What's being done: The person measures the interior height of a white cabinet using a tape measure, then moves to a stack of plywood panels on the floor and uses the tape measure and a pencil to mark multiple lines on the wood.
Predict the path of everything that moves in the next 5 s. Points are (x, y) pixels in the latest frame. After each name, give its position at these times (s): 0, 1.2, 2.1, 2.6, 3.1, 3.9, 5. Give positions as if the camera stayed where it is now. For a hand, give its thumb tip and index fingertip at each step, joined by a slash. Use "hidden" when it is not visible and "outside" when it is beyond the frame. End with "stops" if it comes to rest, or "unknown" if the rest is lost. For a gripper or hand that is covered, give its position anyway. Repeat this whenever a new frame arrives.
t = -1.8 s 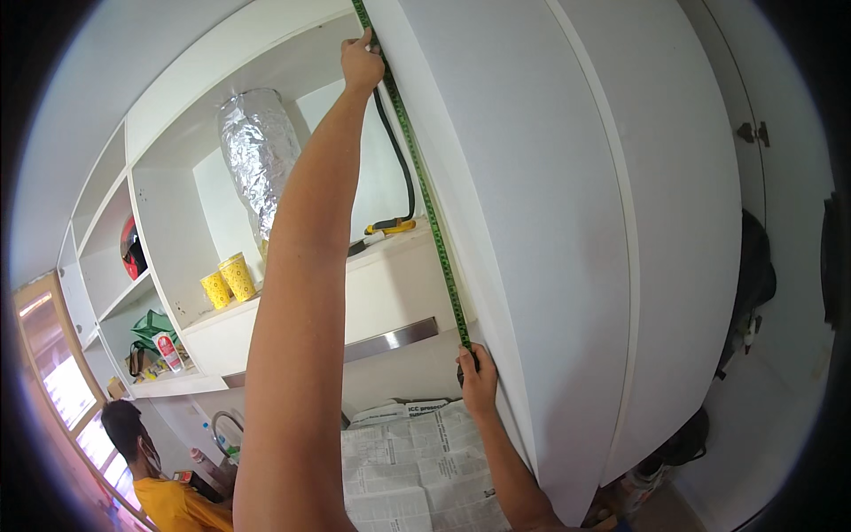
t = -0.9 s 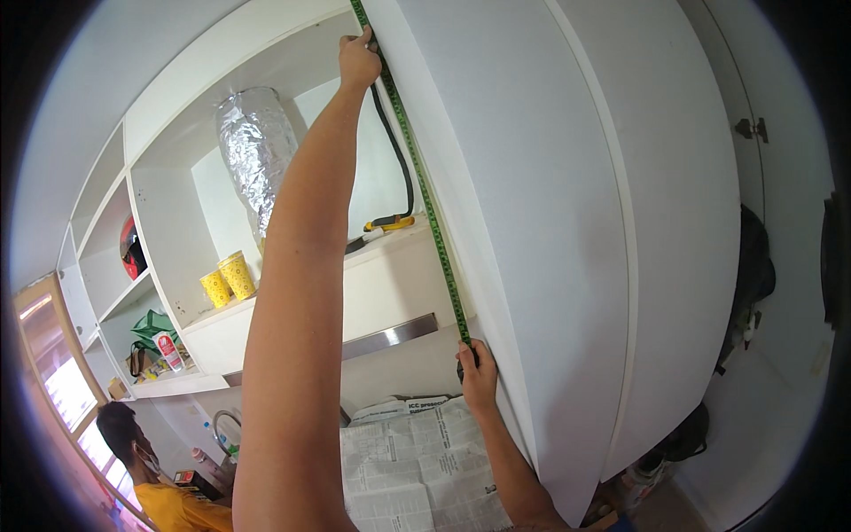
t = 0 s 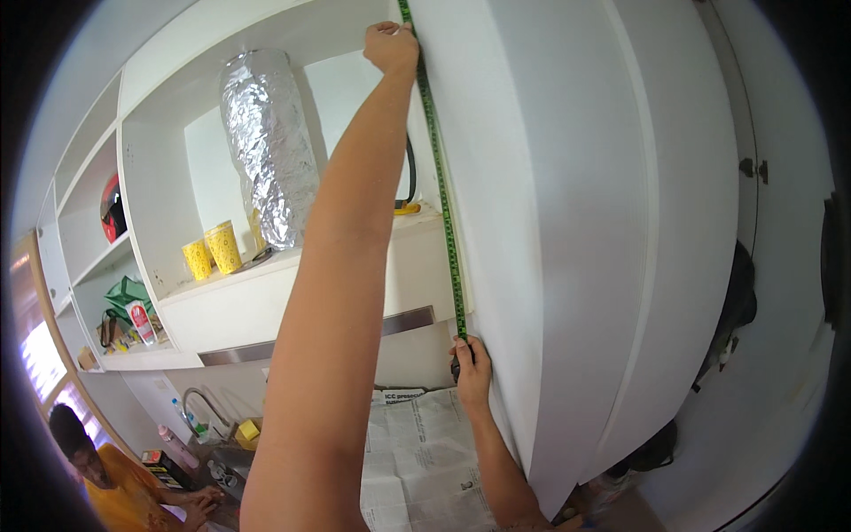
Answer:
left hand: (408, 25)/(391, 27) (417, 26)/(410, 31) (418, 23)/(409, 29) (417, 24)/(408, 29) (419, 23)/(417, 28) stops

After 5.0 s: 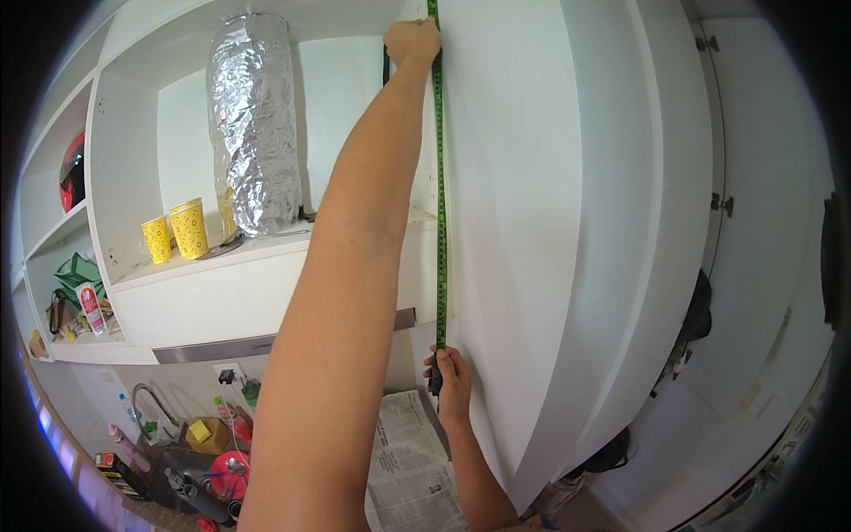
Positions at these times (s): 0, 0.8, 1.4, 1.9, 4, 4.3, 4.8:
green tape measure with black case: (441, 205) (444, 203) (441, 205) (439, 206) (190, 460) hidden hidden

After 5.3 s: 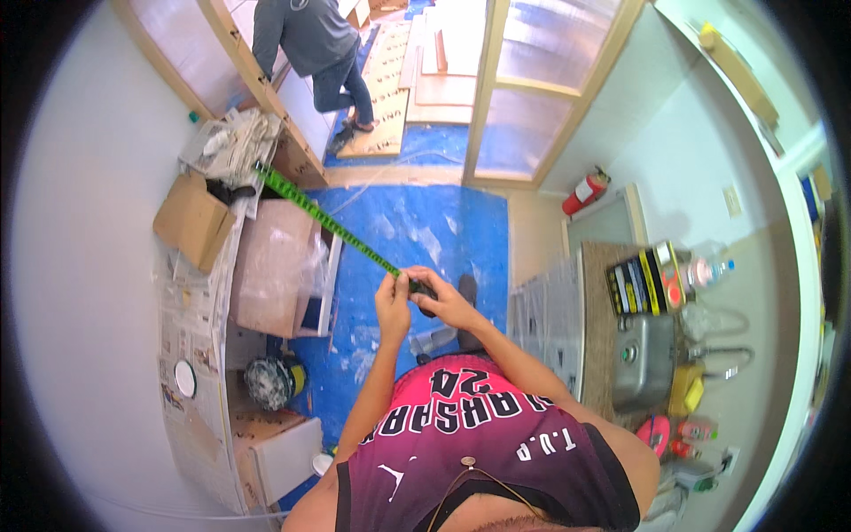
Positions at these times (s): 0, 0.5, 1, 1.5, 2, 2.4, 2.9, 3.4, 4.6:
green tape measure with black case: (356, 243) (328, 150) (373, 47) (428, 10) (484, 1) (500, 5) outside outside (535, 8)
left hand: (402, 275)/(414, 279) (376, 147)/(385, 150) (393, 54)/(398, 59) (436, 20)/(440, 25) (476, 5)/(478, 10) (483, 7)/(482, 11) outside/(477, 1) outside/(476, 0) (524, 5)/(521, 7)
right hand: (416, 299)/(411, 274) (389, 163)/(379, 146) (391, 66)/(393, 56) (432, 33)/(437, 31) (467, 19)/(476, 21) (475, 6)/(485, 11) (499, 30)/(501, 37) (515, 55)/(517, 60) (574, 65)/(574, 67)

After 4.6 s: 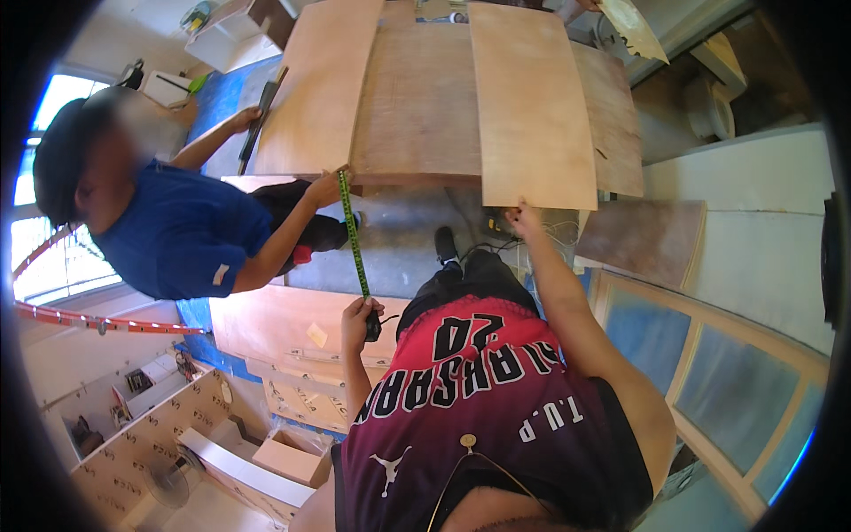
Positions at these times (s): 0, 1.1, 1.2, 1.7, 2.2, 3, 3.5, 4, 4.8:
green tape measure with black case: (359, 263) (442, 185) (469, 192) (551, 203) (537, 132) (535, 136) (551, 138) (541, 142) (534, 139)
light rectangular plywood panel: (532, 102) (505, 124) stops
left hand: (367, 300)/(375, 307) (432, 229)/(434, 239) (453, 230)/(455, 239) (466, 252)/(462, 263) (507, 220)/(508, 228) (523, 206)/(526, 212) (537, 215)/(538, 226) (535, 215)/(538, 225) (529, 212)/(532, 222)
right hand: (512, 198)/(510, 198) (524, 252)/(521, 257) (509, 246)/(505, 251) (588, 168)/(580, 177) (540, 101)/(544, 97) (541, 101)/(544, 96) (555, 103)/(559, 99) (626, 296)/(617, 305) (627, 303)/(615, 309)

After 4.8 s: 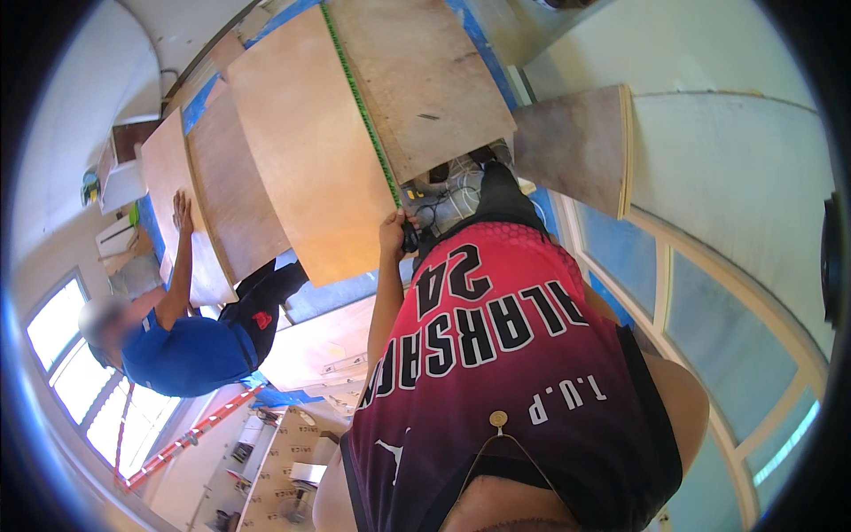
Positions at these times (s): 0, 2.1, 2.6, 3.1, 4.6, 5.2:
green tape measure with black case: (368, 126) (378, 164) (384, 159) (393, 165) (378, 132) (386, 155)
yellow pencil: hidden hidden (431, 85) (397, 87) (370, 96) (361, 106)
left hand: (401, 207)/(409, 214) (399, 216)/(409, 222) (406, 219)/(415, 226) (411, 225)/(419, 232) (417, 222)/(418, 223) (414, 226)/(400, 198)

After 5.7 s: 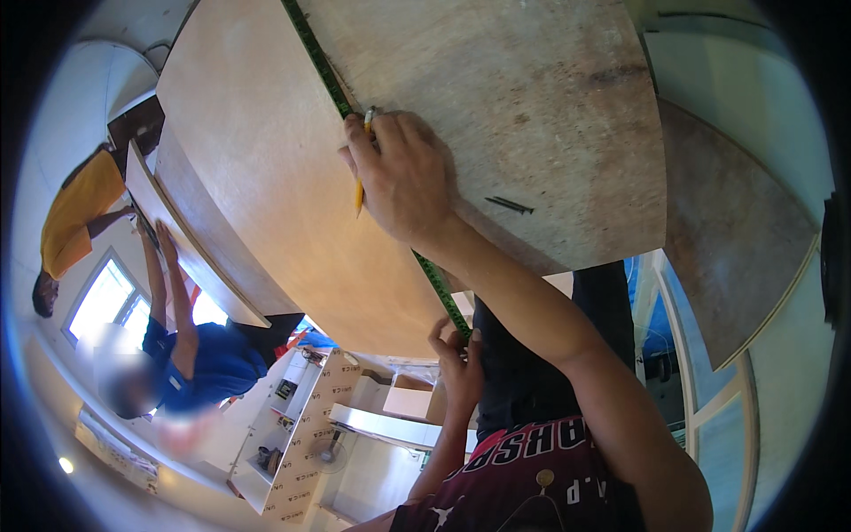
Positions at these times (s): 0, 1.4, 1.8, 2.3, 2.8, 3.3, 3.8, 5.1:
green tape measure with black case: (423, 262) (336, 105) (337, 99) (346, 105) (364, 142) (359, 140) (372, 165) (361, 146)
yellow pencil: (362, 170) (357, 176) (359, 174) (383, 176) (405, 182) (390, 181) (412, 147) (359, 179)
left hand: (473, 334)/(451, 318) (456, 316)/(455, 302) (431, 269)/(438, 257) (426, 253)/(417, 245) (416, 239)/(417, 236) (408, 237)/(413, 241) (407, 235)/(410, 242) (403, 250)/(409, 238)
right hand: (354, 156)/(358, 123) (357, 161)/(357, 126) (348, 153)/(357, 123) (363, 169)/(363, 133) (377, 166)/(374, 133) (361, 166)/(362, 146) (404, 169)/(411, 105) (342, 158)/(361, 161)

